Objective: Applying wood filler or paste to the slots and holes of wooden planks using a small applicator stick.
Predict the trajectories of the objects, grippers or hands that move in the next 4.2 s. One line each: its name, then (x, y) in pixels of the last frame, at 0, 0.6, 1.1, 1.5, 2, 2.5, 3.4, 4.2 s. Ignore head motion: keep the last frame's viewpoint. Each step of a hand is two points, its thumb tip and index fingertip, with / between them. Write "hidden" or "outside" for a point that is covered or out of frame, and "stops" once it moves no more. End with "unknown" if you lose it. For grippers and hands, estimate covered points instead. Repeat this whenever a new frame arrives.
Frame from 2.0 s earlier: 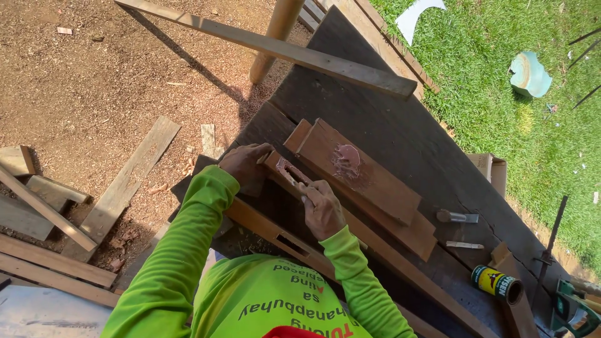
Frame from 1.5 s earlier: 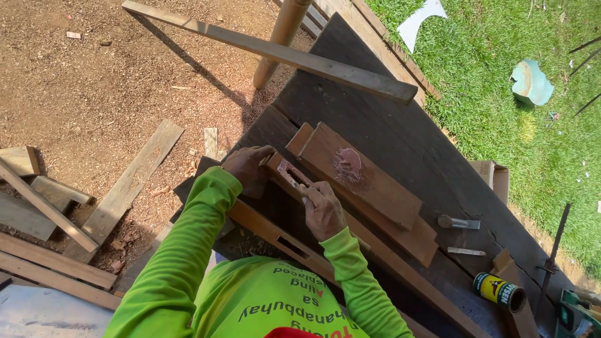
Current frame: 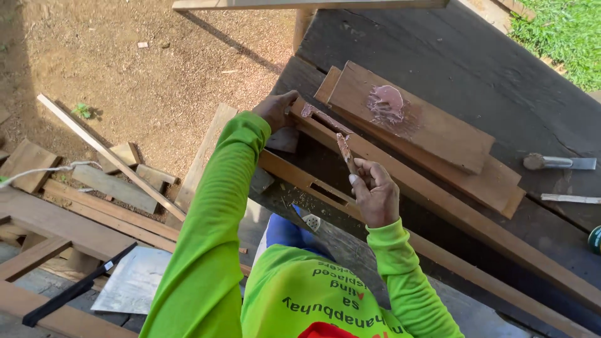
thin wooden applicator stick: (350, 164) (394, 209) (399, 274) (401, 282) (404, 282) (407, 290) (407, 291) (406, 286)
left hand: (299, 123)/(299, 103) (334, 166)/(339, 144) (373, 239)/(394, 227) (373, 246)/(395, 234) (373, 243)/(393, 229) (371, 242)/(392, 230) (367, 240)/(379, 223) (367, 240)/(383, 226)
right hand: (353, 177)/(354, 164) (394, 219)/(404, 207) (395, 285)/(404, 278) (398, 290)/(407, 281) (401, 291)/(410, 285) (407, 296)/(412, 291) (405, 300)/(410, 292) (404, 292)/(406, 287)

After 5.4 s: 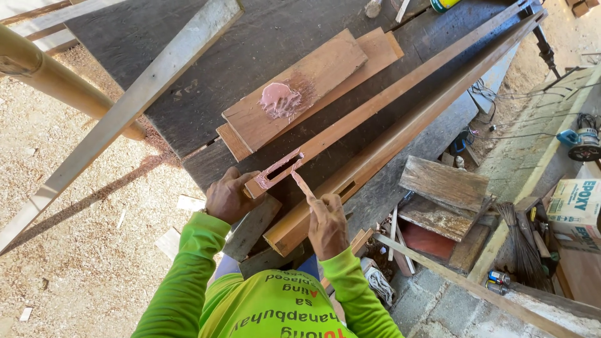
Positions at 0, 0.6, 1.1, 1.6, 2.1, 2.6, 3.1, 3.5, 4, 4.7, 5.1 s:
thin wooden applicator stick: (308, 193) (310, 191) (295, 202) (288, 205) (295, 198) (300, 198) (291, 200) (301, 192) (307, 191) (319, 182) (324, 181)
right hand: (312, 207)/(310, 195) (314, 202)/(314, 193) (297, 208)/(297, 195) (296, 213)/(293, 203) (302, 202)/(297, 193) (309, 202)/(303, 193) (295, 203)/(294, 196) (307, 197)/(307, 189) (313, 195)/(312, 189) (323, 190)/(323, 180) (330, 189)/(331, 180)

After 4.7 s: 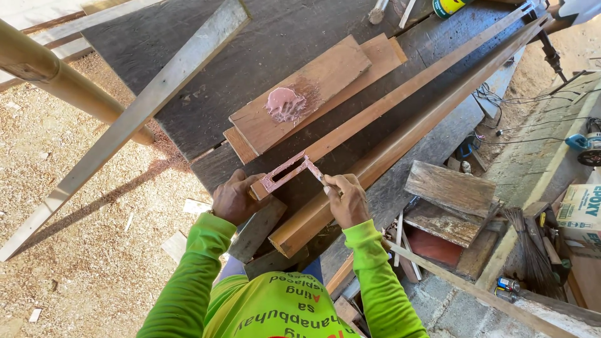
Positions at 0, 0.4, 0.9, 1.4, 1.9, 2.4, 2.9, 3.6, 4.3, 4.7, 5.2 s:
thin wooden applicator stick: (322, 179) (328, 178) (317, 185) (316, 185) (305, 118) (304, 118) (329, 143) (332, 187) (309, 194) (306, 199) (316, 188)
right hand: (327, 187)/(327, 177) (334, 187)/(334, 177) (319, 197)/(319, 186) (320, 194)/(319, 188) (309, 118)/(308, 116) (308, 116)/(306, 116) (335, 143)/(328, 138) (340, 194)/(336, 184) (314, 210)/(315, 195) (312, 212)/(312, 199) (323, 199)/(324, 193)

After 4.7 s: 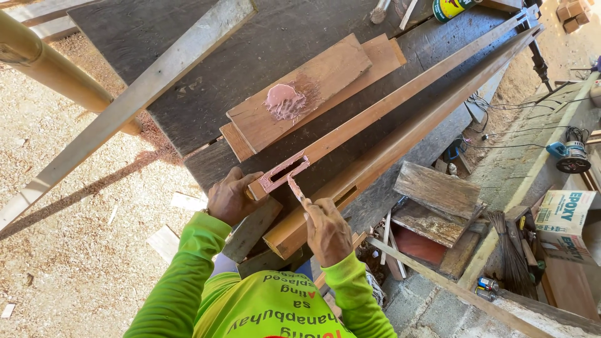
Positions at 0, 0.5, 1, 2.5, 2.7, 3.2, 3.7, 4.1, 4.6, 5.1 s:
thin wooden applicator stick: (302, 199) (312, 189) (308, 191) (310, 188) (304, 190) (299, 193) (296, 196) (306, 194) (297, 196) (303, 204)
right hand: (308, 212)/(308, 199) (318, 200)/(319, 194) (315, 200)/(315, 195) (315, 197)/(316, 195) (309, 197)/(310, 195) (310, 204)/(310, 199) (304, 208)/(301, 200) (317, 204)/(313, 193) (304, 208)/(304, 198) (313, 216)/(314, 206)

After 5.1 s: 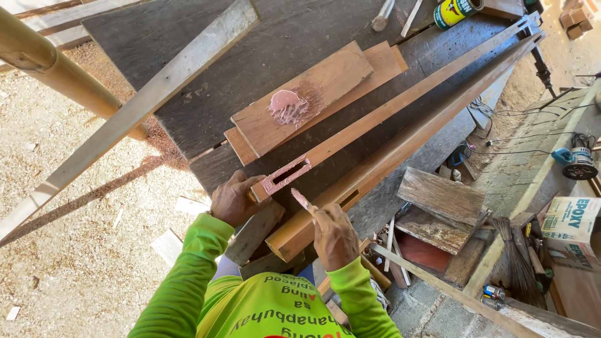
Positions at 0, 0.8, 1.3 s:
thin wooden applicator stick: (307, 206) (320, 203) (344, 204)
left hand: (268, 203)/(264, 176) (267, 204)/(264, 177) (264, 208)/(247, 176)
right hand: (317, 218)/(318, 208) (323, 208)/(322, 198) (346, 201)/(341, 195)

